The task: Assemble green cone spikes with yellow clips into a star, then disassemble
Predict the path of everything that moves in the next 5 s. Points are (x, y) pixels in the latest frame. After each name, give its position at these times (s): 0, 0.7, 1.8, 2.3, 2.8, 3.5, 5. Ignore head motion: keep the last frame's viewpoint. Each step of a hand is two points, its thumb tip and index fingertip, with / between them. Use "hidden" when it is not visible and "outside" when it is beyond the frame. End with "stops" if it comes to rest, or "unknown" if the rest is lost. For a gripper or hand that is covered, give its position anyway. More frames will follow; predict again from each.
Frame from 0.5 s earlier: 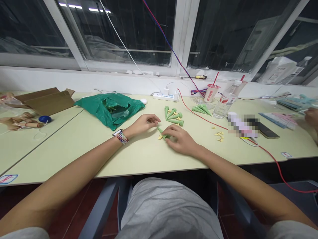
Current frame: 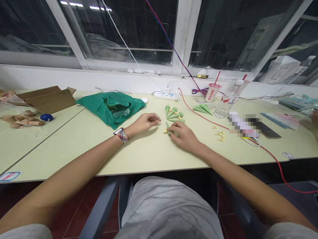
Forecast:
green cone spike: hidden hidden hidden (206, 108) (168, 108) (149, 110) (157, 118)
left hand: (159, 123)/(160, 123) (160, 124)/(161, 124) (160, 125)/(161, 124) (160, 124)/(161, 124) (160, 113)/(159, 112) (152, 107)/(150, 104) (159, 116)/(162, 108)
right hand: (171, 133)/(166, 132) (172, 130)/(167, 130) (193, 115)/(189, 112) (209, 113)/(209, 110) (171, 114)/(172, 111) (206, 126)/(205, 126) (163, 116)/(164, 117)

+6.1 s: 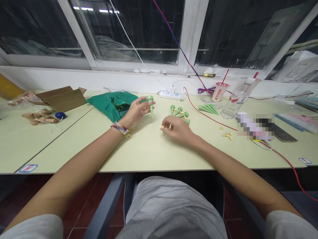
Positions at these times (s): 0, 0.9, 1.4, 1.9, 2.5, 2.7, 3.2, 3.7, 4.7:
green cone spike: (151, 105) (136, 97) (153, 109) (158, 114) (159, 114) (159, 114) (150, 109) (144, 105) (156, 114)
small yellow clip: (162, 127) (155, 126) (150, 125) (150, 125) (150, 125) (150, 125) (150, 125) (156, 122) (162, 112)
small yellow clip: hidden (134, 128) (167, 109) (163, 110) (163, 111) (163, 111) (154, 106) (147, 101) (160, 110)
left hand: (153, 104)/(151, 100) (137, 95)/(135, 93) (154, 108)/(152, 102) (159, 113)/(157, 107) (160, 114)/(156, 108) (160, 114)/(155, 108) (152, 110)/(150, 102) (148, 104)/(146, 100) (161, 114)/(161, 109)
right hand: (161, 128)/(163, 129) (139, 129)/(138, 130) (166, 111)/(170, 109) (163, 111)/(167, 110) (160, 111)/(165, 111) (159, 112)/(164, 112) (157, 113)/(159, 112) (157, 121)/(155, 122) (161, 107)/(162, 115)

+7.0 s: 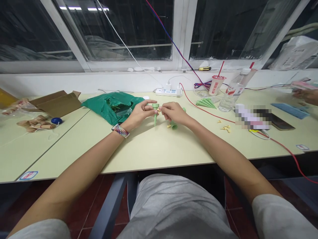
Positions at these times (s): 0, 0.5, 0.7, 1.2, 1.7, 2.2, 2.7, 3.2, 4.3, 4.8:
green cone spike: (156, 112) (157, 107) (156, 110) (160, 112) (161, 121) stops
green cone spike: hidden hidden hidden hidden hidden hidden hidden hidden (200, 98) (151, 105)
left hand: (159, 112)/(157, 104) (156, 106)/(159, 103) (158, 105)/(161, 106) (160, 114)/(159, 110) (161, 125)/(162, 122) (162, 128)/(165, 120) (165, 128)/(165, 121) (165, 128)/(165, 121) (161, 113)/(161, 114) (145, 95)/(147, 96)
right hand: (159, 108)/(164, 116) (156, 113)/(162, 117) (157, 116)/(161, 119) (176, 98)/(177, 104) (186, 101)/(185, 105) (185, 103)/(184, 107) (184, 104)/(183, 108) (190, 102)/(188, 105) (203, 102)/(201, 102) (153, 108)/(151, 112)

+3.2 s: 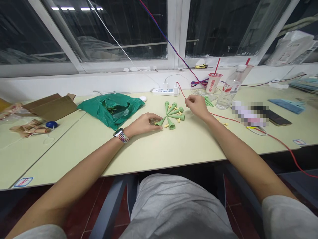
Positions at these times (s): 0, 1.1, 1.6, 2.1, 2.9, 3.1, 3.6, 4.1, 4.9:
green cone spike: hidden (197, 96) (147, 105) (130, 100) (139, 101) (145, 104) (153, 112) (152, 111) (153, 114)
small yellow clip: hidden hidden hidden hidden (128, 132) (151, 111) (156, 107) (156, 107) (156, 111)
left hand: (163, 129)/(163, 121) (158, 113)/(158, 114) (140, 96)/(143, 97) (123, 91)/(124, 95) (137, 98)/(135, 95) (144, 103)/(144, 98) (153, 111)/(155, 105) (152, 109)/(154, 105) (154, 112)/(151, 110)
right hand: (187, 101)/(186, 104) (200, 100)/(199, 100) (149, 109)/(148, 113) (119, 139)/(122, 139) (132, 131)/(132, 134) (152, 113)/(152, 113) (159, 109)/(156, 108) (157, 110)/(158, 109) (155, 113)/(157, 112)

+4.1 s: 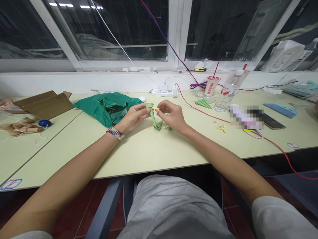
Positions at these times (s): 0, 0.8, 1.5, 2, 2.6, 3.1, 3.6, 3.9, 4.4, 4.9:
green cone spike: (152, 112) (152, 115) (153, 115) (144, 108) (147, 112) (150, 114) (152, 115) (151, 115) (148, 119) (150, 116)
small yellow clip: (156, 109) (156, 113) (156, 113) (148, 105) (150, 109) (153, 113) stops
small yellow clip: hidden hidden hidden hidden (186, 110) (158, 113) stops
left hand: (152, 110)/(153, 107) (153, 113)/(150, 111) (156, 114)/(151, 111) (148, 105)/(145, 102) (153, 111)/(151, 108) (156, 115)/(153, 110) (158, 115)/(156, 112) (158, 116)/(156, 113) (157, 116)/(151, 121) (158, 116)/(157, 118)
right hand: (157, 111)/(158, 110) (155, 114)/(157, 114) (154, 114)/(158, 112) (203, 114)/(203, 111) (188, 112)/(187, 112) (158, 112)/(161, 114) (157, 114)/(157, 115) (157, 115)/(157, 117) (158, 117)/(157, 121) (158, 113)/(160, 116)

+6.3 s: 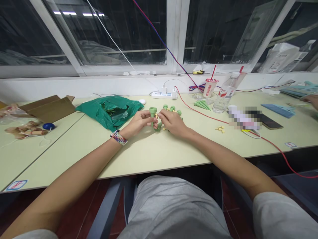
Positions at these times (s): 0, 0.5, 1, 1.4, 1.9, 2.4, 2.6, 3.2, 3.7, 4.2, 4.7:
green cone spike: (153, 115) (153, 114) (153, 112) (155, 115) (152, 114) (153, 119) (154, 120) stops
small yellow clip: (158, 116) (158, 114) (158, 113) (161, 113) (158, 109) hidden hidden hidden hidden hidden hidden
left hand: (159, 121)/(158, 120) (158, 118)/(157, 118) (159, 116)/(156, 117) (159, 119)/(159, 113) (157, 116)/(154, 112) (154, 120)/(148, 119) (154, 122)/(148, 122) (152, 122)/(153, 122) stops
right hand: (158, 115)/(162, 120) (158, 112)/(162, 120) (156, 111)/(161, 120) (157, 110)/(163, 118) (159, 108)/(162, 116) (172, 99)/(172, 107) (172, 101)/(172, 107) (172, 100)/(172, 107) (171, 99)/(171, 108) (195, 104)/(195, 103) (200, 107)/(200, 105)

